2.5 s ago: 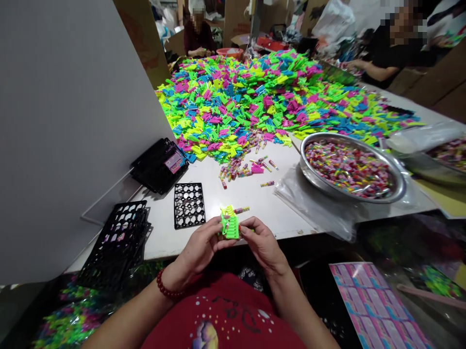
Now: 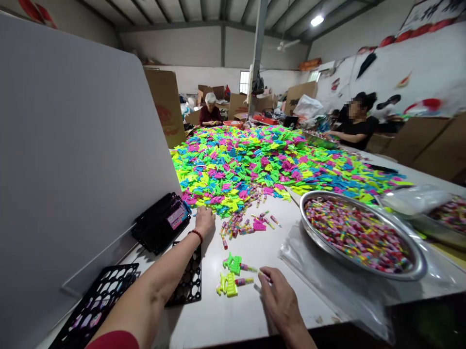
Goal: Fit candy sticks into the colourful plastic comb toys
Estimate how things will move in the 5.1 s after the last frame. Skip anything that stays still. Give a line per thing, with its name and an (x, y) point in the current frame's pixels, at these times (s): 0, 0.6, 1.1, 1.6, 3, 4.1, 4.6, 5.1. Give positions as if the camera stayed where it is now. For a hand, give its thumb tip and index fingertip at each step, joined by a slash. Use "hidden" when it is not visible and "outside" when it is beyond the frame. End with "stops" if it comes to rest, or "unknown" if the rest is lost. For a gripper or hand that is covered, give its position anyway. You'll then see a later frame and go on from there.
yellow plastic comb toy: hidden (214, 221) (226, 281) (230, 290) (228, 298) (273, 250) stops
blue plastic comb toy: hidden hidden (200, 232) (200, 232) (200, 232) (207, 223) (215, 258) (213, 308)
pink-wrapped candy stick: hidden (263, 294) (244, 310) (249, 320) (242, 328) hidden (286, 274) (286, 274)
pink-wrapped candy stick: hidden hidden hidden hidden hidden hidden (242, 278) (240, 297)
left hand: (214, 216)/(212, 215) (218, 223)/(211, 221) (233, 298)/(227, 283) (238, 311)/(231, 295) (239, 318)/(229, 308) (210, 226)/(205, 218) (218, 263)/(213, 255) (218, 315)/(211, 289)
right hand: (262, 276)/(260, 274) (260, 287)/(255, 272) (243, 307)/(239, 298) (242, 317)/(243, 306) (242, 323)/(243, 325) (251, 236)/(246, 234) (246, 279)/(245, 275) (235, 321)/(227, 304)

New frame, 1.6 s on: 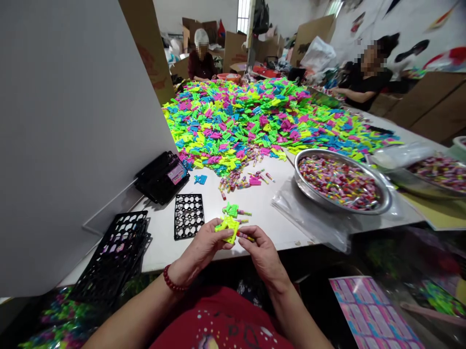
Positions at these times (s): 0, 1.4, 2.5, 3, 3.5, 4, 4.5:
yellow plastic comb toy: (228, 229) (227, 234) (266, 200) stops
blue plastic comb toy: (200, 179) (200, 179) (205, 178) (215, 201) (216, 234) (220, 245) (222, 247)
pink-wrapped candy stick: (245, 237) (240, 240) hidden (276, 212) stops
pink-wrapped candy stick: hidden hidden hidden (239, 220) (237, 232) (235, 245) (240, 249)
left hand: (237, 232)/(231, 226) (238, 237)/(229, 234) (208, 182)/(203, 175) (219, 206)/(213, 201) (221, 237)/(214, 223) (226, 248)/(221, 234) (229, 248)/(222, 238)
right hand: (240, 238)/(240, 232) (240, 240)/(240, 242) (246, 189)/(243, 188) (243, 216)/(242, 214) (234, 240)/(227, 232) (234, 247)/(231, 242) (234, 249)/(235, 248)

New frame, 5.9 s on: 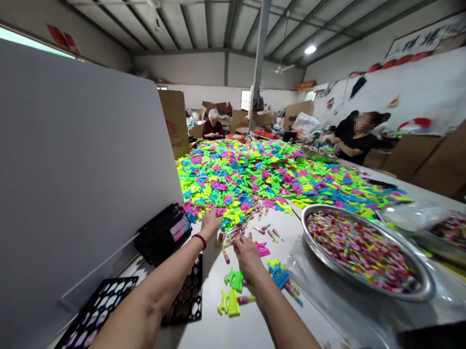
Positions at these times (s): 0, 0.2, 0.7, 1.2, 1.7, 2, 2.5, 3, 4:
pink plastic comb toy: hidden hidden hidden hidden (213, 210) (206, 255) outside outside outside
bunch of colourful comb toys: hidden hidden (229, 209) (229, 235) stops
left hand: (222, 218)/(218, 211) (227, 208)/(220, 201) (239, 198)/(230, 193) (236, 214)/(227, 213) (226, 209)/(222, 215) (209, 263)/(211, 261) (193, 345)/outside outside outside
right hand: (238, 247)/(233, 245) (245, 245)/(241, 246) (223, 258)/(222, 255) (253, 244)/(248, 243) (264, 242)/(258, 239) (255, 240)/(249, 231) outside outside outside

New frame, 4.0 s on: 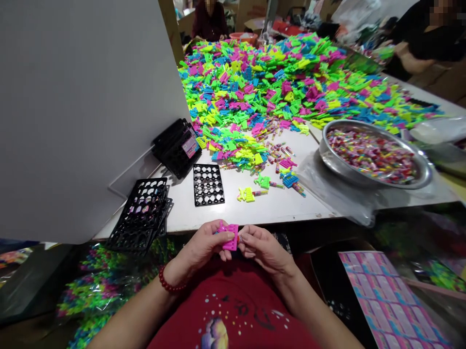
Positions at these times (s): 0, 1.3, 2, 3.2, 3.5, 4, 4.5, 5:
pink plastic comb toy: (229, 237) (230, 235) (277, 193) (298, 186) stops
green plastic comb toy: hidden hidden hidden hidden hidden (239, 156) (237, 183) (236, 200)
pink-wrapped candy stick: hidden (245, 235) (294, 200) (313, 193) stops
left hand: (237, 234)/(232, 238) (240, 233)/(232, 227) (230, 205)/(228, 204) (252, 177)/(253, 181) (238, 161)/(238, 161) (242, 162)/(237, 160) (242, 190)/(239, 182) (244, 202)/(241, 197)
right hand: (243, 234)/(241, 241) (244, 236)/(242, 234) (286, 195)/(286, 196) (257, 181)/(251, 174) (259, 169)/(259, 167) (267, 169)/(261, 166) (253, 193)/(250, 190) (251, 205)/(250, 202)

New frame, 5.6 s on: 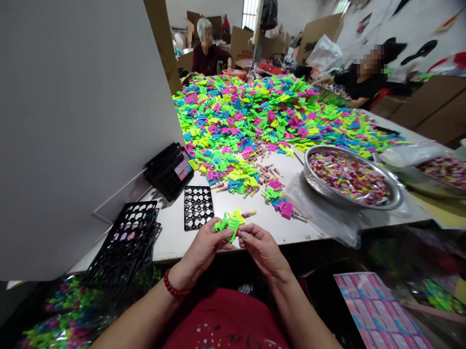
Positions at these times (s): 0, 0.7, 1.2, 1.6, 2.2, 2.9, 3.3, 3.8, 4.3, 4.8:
green plastic comb toy: (227, 228) (230, 229) (232, 230) (233, 238) (233, 244) (233, 244) (233, 243) (235, 257) (235, 258) (235, 264)
left hand: (236, 231)/(229, 224) (239, 233)/(229, 229) (240, 234)/(232, 227) (243, 240)/(235, 234) (243, 244)/(234, 238) (244, 244)/(235, 241) (240, 240)/(233, 237) (243, 247)/(237, 248) (244, 249)/(236, 250) (244, 254)/(237, 254)
right hand: (241, 235)/(240, 230) (243, 235)/(243, 234) (246, 234)/(246, 232) (247, 241)/(246, 240) (247, 245)/(245, 244) (247, 247)/(248, 248) (247, 238)/(243, 235) (247, 242)/(243, 242) (248, 247)/(245, 247) (248, 255)/(244, 257)

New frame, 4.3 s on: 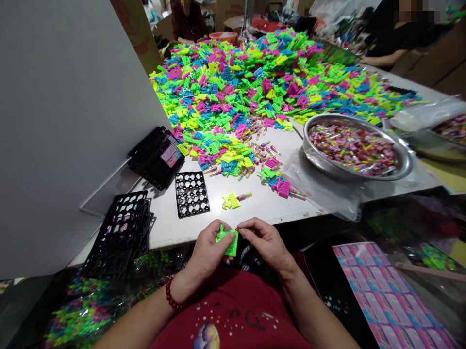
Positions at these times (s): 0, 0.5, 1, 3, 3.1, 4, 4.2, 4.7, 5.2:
green plastic comb toy: (228, 241) (227, 248) (234, 245) (267, 177) (262, 174) hidden hidden (264, 192) (264, 192)
pink-wrapped candy stick: hidden hidden hidden hidden hidden hidden hidden (255, 203) (245, 197)
right hand: (241, 231)/(238, 230) (240, 239)/(237, 240) (229, 266)/(233, 232) (265, 188)/(267, 178) (259, 182)/(257, 174) (251, 174)/(243, 172) (252, 175)/(246, 173) (255, 202)/(254, 205) (250, 205)/(241, 198)

